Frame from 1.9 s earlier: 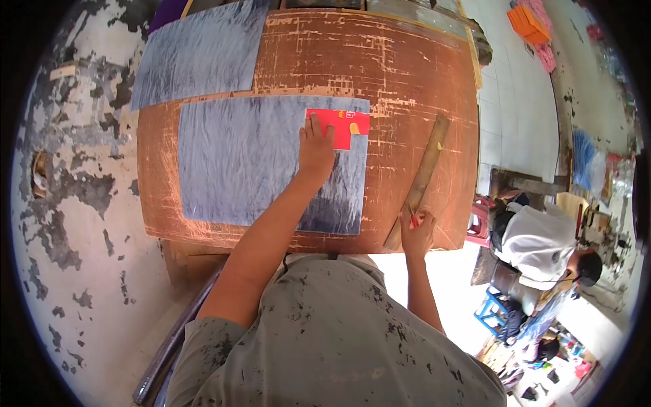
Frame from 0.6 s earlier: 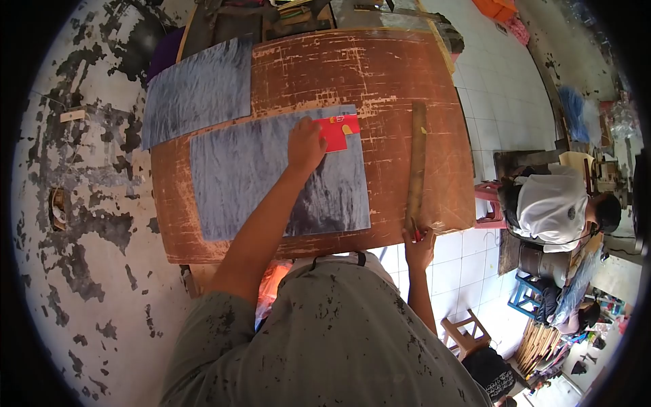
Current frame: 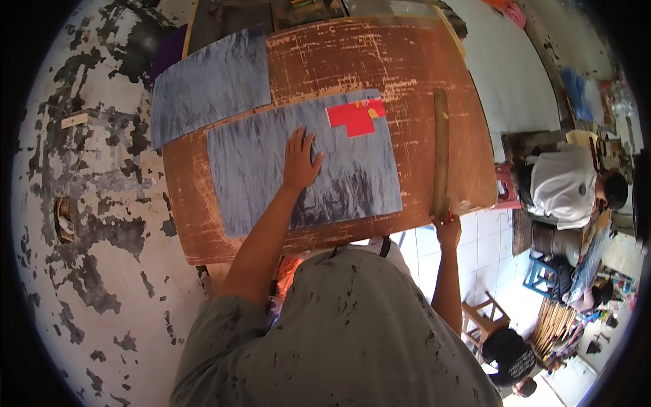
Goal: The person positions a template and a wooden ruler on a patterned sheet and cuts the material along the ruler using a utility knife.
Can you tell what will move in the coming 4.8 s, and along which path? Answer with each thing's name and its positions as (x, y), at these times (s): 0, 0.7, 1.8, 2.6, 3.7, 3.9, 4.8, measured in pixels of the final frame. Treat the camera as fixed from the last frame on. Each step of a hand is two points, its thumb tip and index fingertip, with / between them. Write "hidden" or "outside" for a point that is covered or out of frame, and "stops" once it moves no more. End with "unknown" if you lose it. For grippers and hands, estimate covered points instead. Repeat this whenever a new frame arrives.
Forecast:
wooden ruler: (441, 155) (437, 177) (320, 171) (323, 169) (328, 167) stops
red utility knife: (447, 221) (435, 250) (346, 228) (395, 229) (359, 225) (359, 224) (365, 115)
left hand: (321, 153)/(313, 135) (327, 158)/(314, 134) (314, 176)/(305, 151) (328, 191)/(318, 152) unknown
right hand: (431, 218)/(447, 217) (426, 243)/(427, 239) (334, 237)/(341, 227) (383, 229)/(392, 226) (350, 232)/(355, 232) (349, 232)/(355, 231) (361, 122)/(376, 107)

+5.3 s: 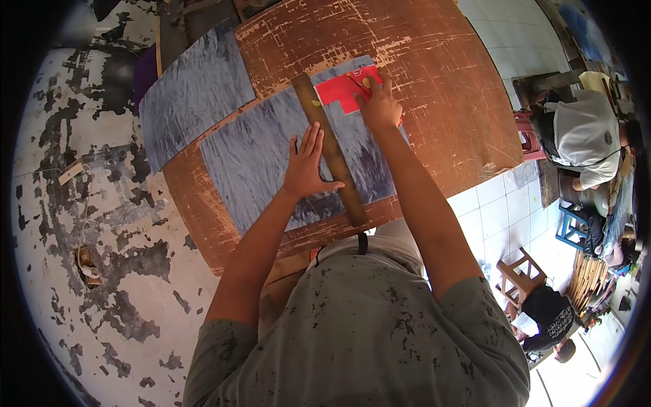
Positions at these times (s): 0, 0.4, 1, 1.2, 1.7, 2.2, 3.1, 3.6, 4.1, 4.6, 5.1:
red utility knife: (360, 86) (362, 86) (364, 86) (365, 81) (366, 82) (381, 100) (380, 213) stops
right hand: (356, 97)/(371, 77) (356, 96)/(370, 75) (356, 96)/(370, 78) (356, 97)/(370, 79) (356, 97)/(373, 75) (371, 113)/(384, 96) (369, 219)/(375, 218) stops

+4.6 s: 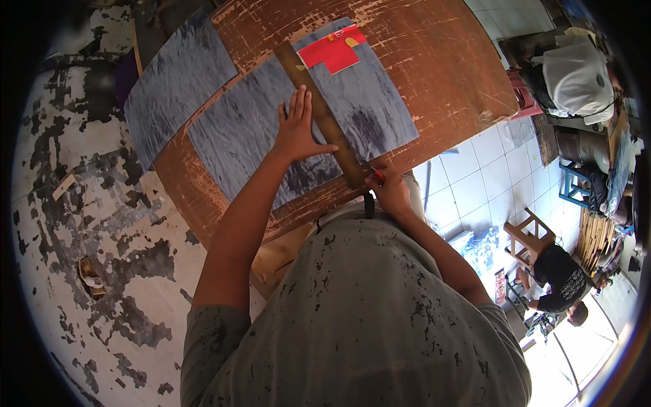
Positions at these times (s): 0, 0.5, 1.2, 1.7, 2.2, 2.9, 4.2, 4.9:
red utility knife: (377, 174) (376, 173) (376, 172) (381, 114) (351, 47) stops
right hand: (367, 180)/(373, 177) (369, 179)/(374, 178) (369, 180)/(374, 177) (364, 119)/(379, 105) (342, 54)/(358, 35) stops

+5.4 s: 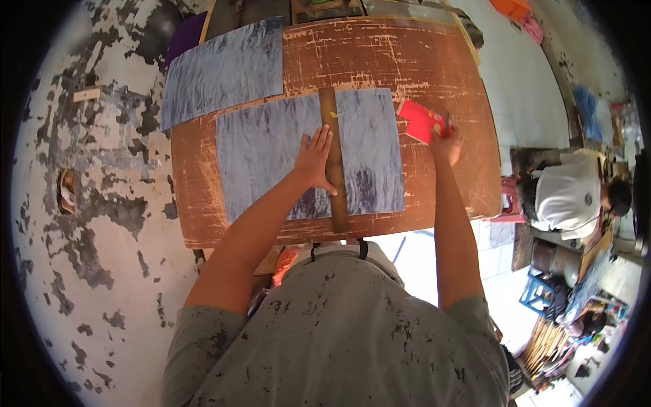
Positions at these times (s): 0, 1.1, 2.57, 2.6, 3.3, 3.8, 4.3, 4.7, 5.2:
red cardboard template: (422, 121) (376, 189) (376, 184) (376, 183) (377, 186) (373, 185) (374, 184) (374, 183) (399, 170)
red utility knife: (447, 126) (400, 184) (366, 185) (366, 186) (403, 211) (402, 211) (397, 214) (395, 215) (419, 170)
right hand: (431, 128)/(450, 125) (390, 188)/(401, 178) (358, 194)/(364, 178) (358, 194)/(364, 178) (365, 194)/(394, 176) (361, 195)/(391, 172) (362, 195)/(390, 173) (360, 196)/(388, 174) (412, 165)/(431, 160)

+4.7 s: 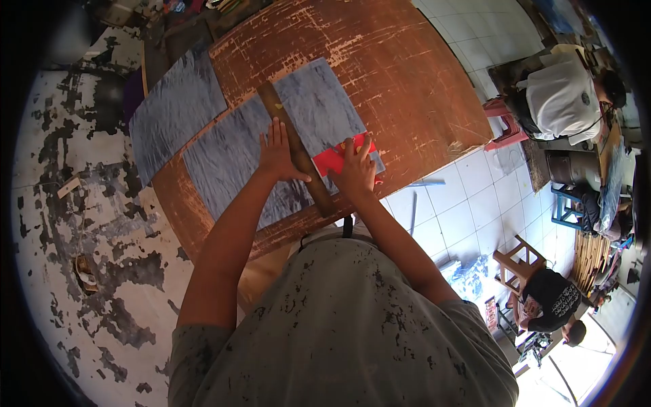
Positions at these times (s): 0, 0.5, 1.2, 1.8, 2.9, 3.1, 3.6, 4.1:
red cardboard template: (341, 155) (363, 132) stops
wooden ruler: (296, 148) (295, 149) (294, 132) (293, 148) stops
red utility knife: (374, 179) (384, 124) (315, 157) (396, 122) (270, 90) (276, 91) (270, 95) (289, 126)
right hand: (333, 173)/(351, 140) (374, 122)/(392, 108) (224, 241)/(231, 236) (402, 128)/(412, 112) (274, 107)/(285, 96) (278, 113)/(287, 99) (270, 118)/(285, 100) (292, 145)/(303, 134)

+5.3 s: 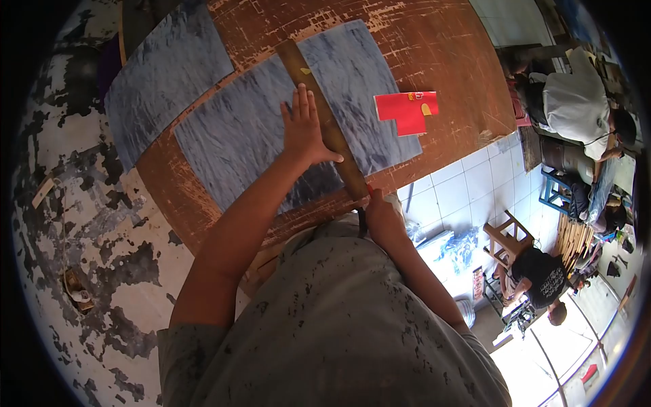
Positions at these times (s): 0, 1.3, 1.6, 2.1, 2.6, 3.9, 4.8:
red utility knife: (369, 190) (302, 52) (325, 88) (361, 171) (376, 181) (364, 177) (308, 49)
right hand: (372, 203)/(376, 200) (299, 66)/(314, 59) (319, 111)/(332, 98) (358, 188)/(366, 179) (378, 191)/(384, 187) (362, 188)/(368, 186) (304, 65)/(315, 57)

